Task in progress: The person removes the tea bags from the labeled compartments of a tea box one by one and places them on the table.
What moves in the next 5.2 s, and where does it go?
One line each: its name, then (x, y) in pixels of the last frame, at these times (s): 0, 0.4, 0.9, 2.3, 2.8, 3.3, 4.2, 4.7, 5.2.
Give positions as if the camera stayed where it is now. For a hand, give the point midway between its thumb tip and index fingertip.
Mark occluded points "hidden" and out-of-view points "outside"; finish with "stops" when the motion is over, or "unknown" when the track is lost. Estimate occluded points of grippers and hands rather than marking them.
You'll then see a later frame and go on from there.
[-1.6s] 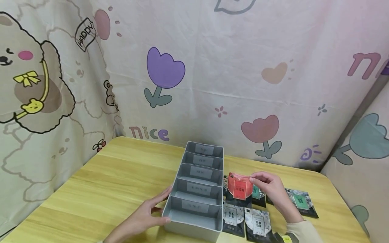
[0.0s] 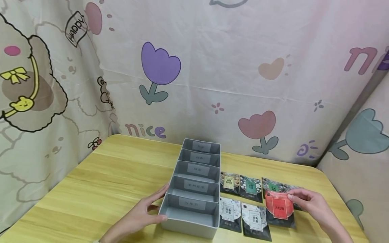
red and black tea bag: (280, 209) (286, 217) (286, 222) (272, 226) stops
right hand: (286, 198) (290, 205) (290, 209) (289, 203) (272, 191) (236, 164) (207, 155) stops

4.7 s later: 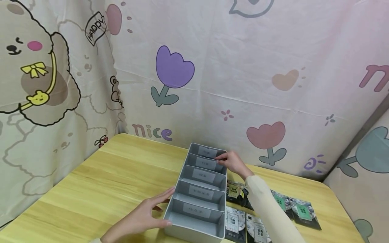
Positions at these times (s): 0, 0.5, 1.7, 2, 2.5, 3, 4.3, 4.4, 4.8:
red and black tea bag: hidden hidden (217, 157) (218, 154) (216, 165) (219, 175) (226, 188) (227, 189) (236, 192)
right hand: (213, 163) (214, 163) (221, 156) (223, 149) (223, 156) (226, 165) (233, 179) (233, 179) (243, 182)

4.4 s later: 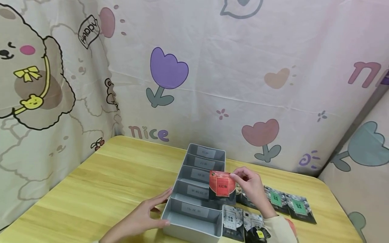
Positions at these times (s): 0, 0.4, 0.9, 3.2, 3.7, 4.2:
red and black tea bag: (222, 187) (232, 189) (254, 204) (314, 234) (310, 235) (310, 235)
right hand: (229, 177) (239, 180) (260, 193) (318, 226) (319, 225) unknown

